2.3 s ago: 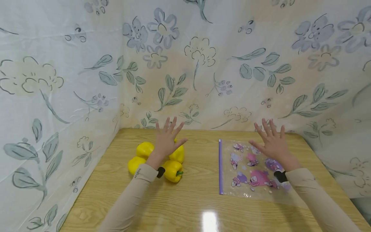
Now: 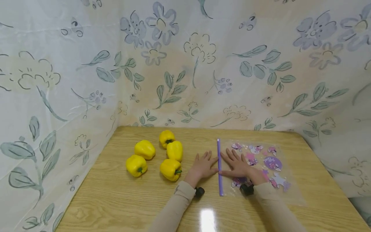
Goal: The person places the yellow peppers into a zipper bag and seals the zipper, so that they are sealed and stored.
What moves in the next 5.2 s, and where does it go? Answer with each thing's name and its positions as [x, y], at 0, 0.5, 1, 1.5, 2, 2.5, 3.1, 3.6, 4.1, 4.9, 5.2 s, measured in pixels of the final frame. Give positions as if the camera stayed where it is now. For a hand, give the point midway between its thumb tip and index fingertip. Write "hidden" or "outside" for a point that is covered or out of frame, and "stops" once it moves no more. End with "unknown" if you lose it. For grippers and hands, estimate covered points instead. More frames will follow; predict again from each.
right hand: [222, 163] [222, 165] [222, 165] [222, 164] [222, 163] [223, 163] [224, 160] [228, 156] [231, 153] [237, 150] [235, 151]

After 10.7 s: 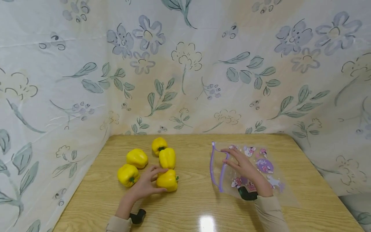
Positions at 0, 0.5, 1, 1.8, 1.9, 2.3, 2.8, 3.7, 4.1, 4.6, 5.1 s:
yellow bell pepper: [168, 180] [174, 179] [183, 177] [197, 171] [198, 170] [204, 169] [209, 171] [215, 175] [217, 177] [218, 176] [221, 176]
left hand: [168, 181] [175, 179] [185, 177] [199, 171] [201, 169] [206, 168] [212, 171] [217, 174] stops

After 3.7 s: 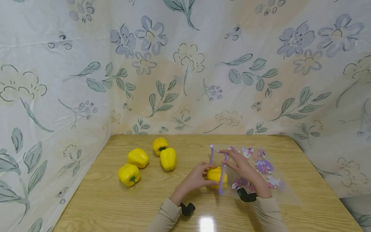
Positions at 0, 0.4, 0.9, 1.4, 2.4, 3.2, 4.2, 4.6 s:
yellow bell pepper: [217, 177] [219, 179] [220, 178] [223, 178] [229, 180] [233, 182] stops
left hand: [219, 176] [218, 177] [216, 176] [218, 176] [222, 177] [227, 181] [219, 174] [208, 167]

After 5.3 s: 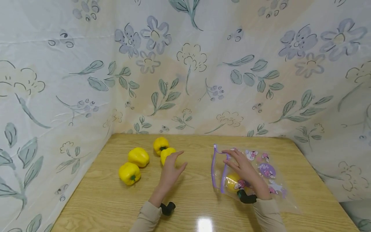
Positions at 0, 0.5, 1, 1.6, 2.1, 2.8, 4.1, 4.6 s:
yellow bell pepper: [168, 157] [168, 157] [170, 158] [170, 157] [171, 157] [180, 158] [206, 167] [211, 166]
left hand: [186, 158] [178, 157] [172, 157] [172, 158] [174, 157] [180, 158] [206, 167] [211, 166]

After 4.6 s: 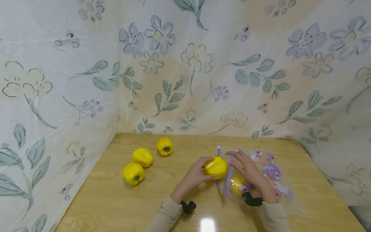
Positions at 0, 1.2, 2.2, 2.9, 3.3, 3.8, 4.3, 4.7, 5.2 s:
yellow bell pepper: [216, 168] [222, 168] [228, 167] [231, 166] [233, 167] [236, 168] stops
left hand: [216, 168] [221, 166] [224, 167] [227, 168] [228, 168] [231, 171] [232, 172] [228, 171] [216, 168]

